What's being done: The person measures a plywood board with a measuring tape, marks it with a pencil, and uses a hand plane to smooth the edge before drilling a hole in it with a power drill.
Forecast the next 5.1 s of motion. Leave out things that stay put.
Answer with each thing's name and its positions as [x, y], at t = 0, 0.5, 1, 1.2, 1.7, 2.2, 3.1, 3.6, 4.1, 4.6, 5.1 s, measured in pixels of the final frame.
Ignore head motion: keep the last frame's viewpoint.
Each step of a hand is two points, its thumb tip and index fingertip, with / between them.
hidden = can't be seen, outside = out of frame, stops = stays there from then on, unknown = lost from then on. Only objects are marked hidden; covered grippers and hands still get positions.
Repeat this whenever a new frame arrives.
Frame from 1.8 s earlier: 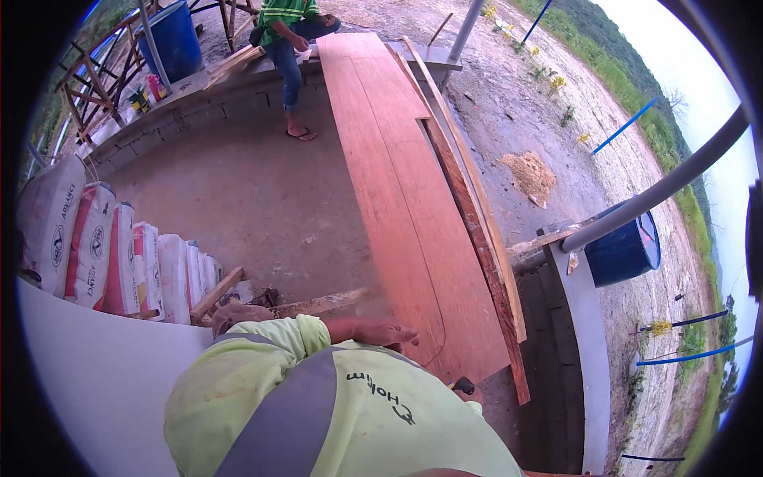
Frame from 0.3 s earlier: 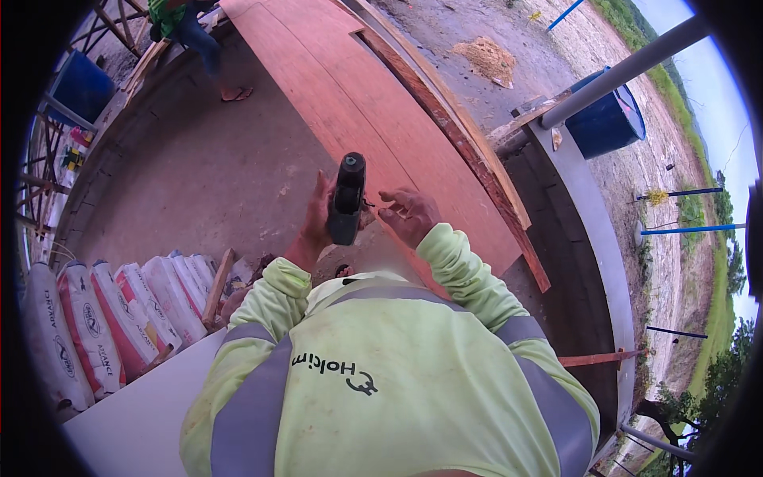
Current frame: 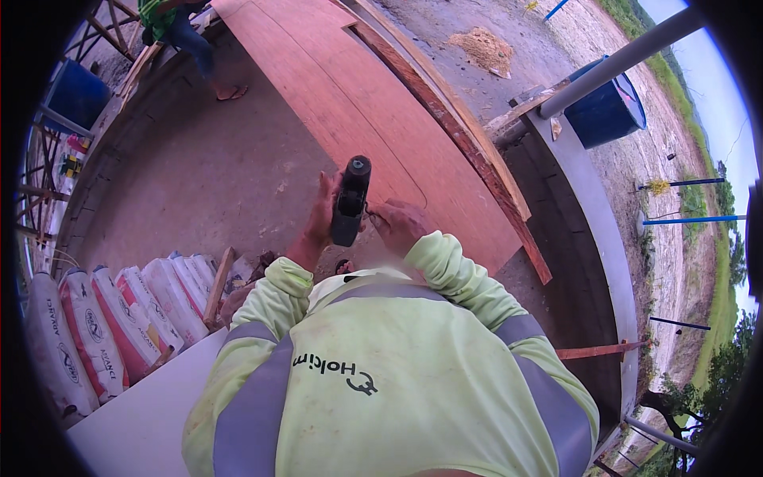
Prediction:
black ink line reel: [351, 200] [348, 207] [348, 222] [342, 227] [324, 229] [314, 225] [349, 204] [350, 206] [342, 200] [347, 208] [344, 201]
left hand: [319, 171]/[357, 170] [308, 180]/[350, 165] [320, 198]/[350, 184] [320, 203]/[344, 191] [299, 208]/[323, 196] [307, 209]/[311, 189] [365, 238]/[342, 198] [369, 233]/[343, 196] [367, 228]/[338, 195] [368, 239]/[345, 201] [371, 240]/[349, 203]
right hand: [376, 221]/[373, 213] [380, 214]/[379, 210] [370, 225]/[370, 223] [372, 229]/[372, 226] [350, 234]/[351, 232] [337, 241]/[339, 237] [375, 194]/[377, 198] [370, 202]/[374, 203] [367, 212]/[375, 214] [367, 206]/[368, 207] [368, 227]/[372, 219]

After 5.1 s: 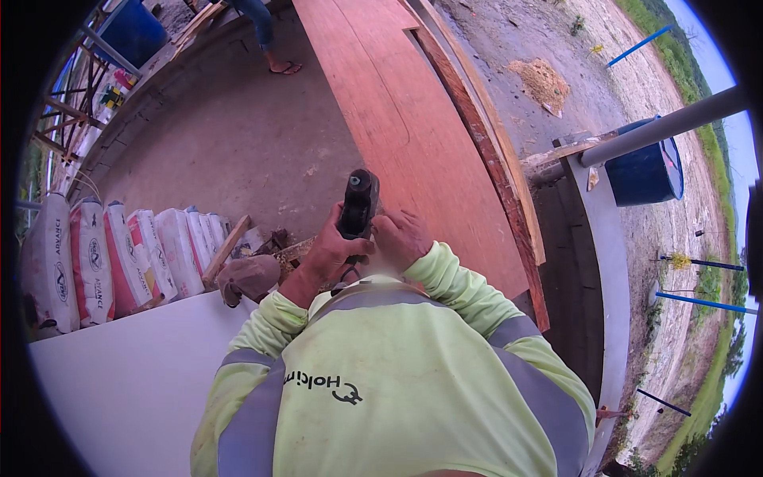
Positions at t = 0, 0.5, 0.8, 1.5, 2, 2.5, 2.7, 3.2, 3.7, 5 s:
black ink line reel: [356, 204] [343, 206] [343, 207] [347, 211] [340, 214] stops
left hand: [372, 248]/[362, 206] [360, 245]/[342, 204] [360, 243]/[345, 205] [365, 249]/[350, 211] [363, 251]/[346, 219] [353, 248]/[334, 217] [357, 257]/[342, 218] [359, 251]/[339, 216] [356, 245]/[333, 212] [356, 248]/[339, 214]
right hand: [373, 234]/[379, 228] [369, 225]/[372, 223] [367, 225]/[366, 226] [369, 217]/[372, 218] [368, 231]/[369, 231] [360, 244]/[359, 240] [364, 225]/[363, 225] [362, 222]/[363, 220] [360, 235]/[357, 232] [364, 212]/[363, 210]

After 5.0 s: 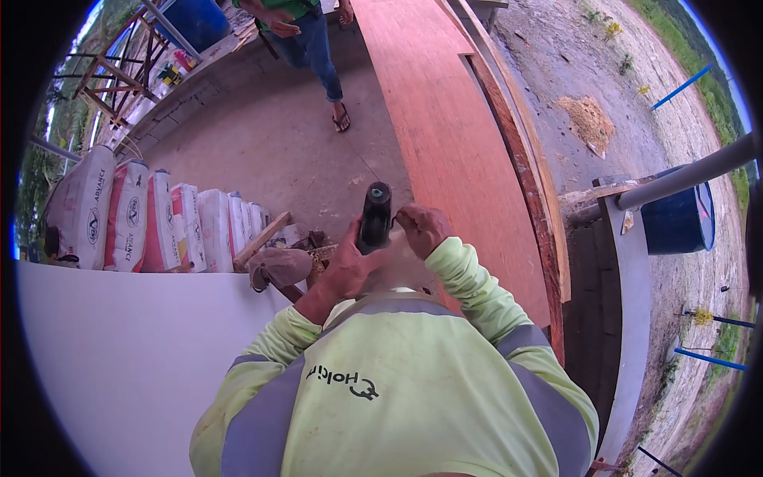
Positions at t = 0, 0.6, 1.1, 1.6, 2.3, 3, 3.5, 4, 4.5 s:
black ink line reel: [374, 217] [373, 224] [373, 231] [382, 239] [346, 255] [226, 290] [174, 307] [176, 300] [177, 299]
left hand: [389, 250]/[378, 217] [388, 259]/[374, 224] [388, 255]/[379, 232] [396, 258]/[386, 241] [359, 270]/[350, 256] [243, 310]/[229, 285] [194, 333]/[163, 299] [192, 324]/[160, 294] [191, 322]/[159, 293]
right hand: [402, 219]/[401, 217] [399, 223]/[396, 226] [393, 262]/[396, 262] [401, 243]/[401, 242] [376, 240]/[375, 245] [405, 281]/[407, 278] [404, 227]/[409, 228] [354, 219]/[362, 216] [369, 168]/[377, 152]

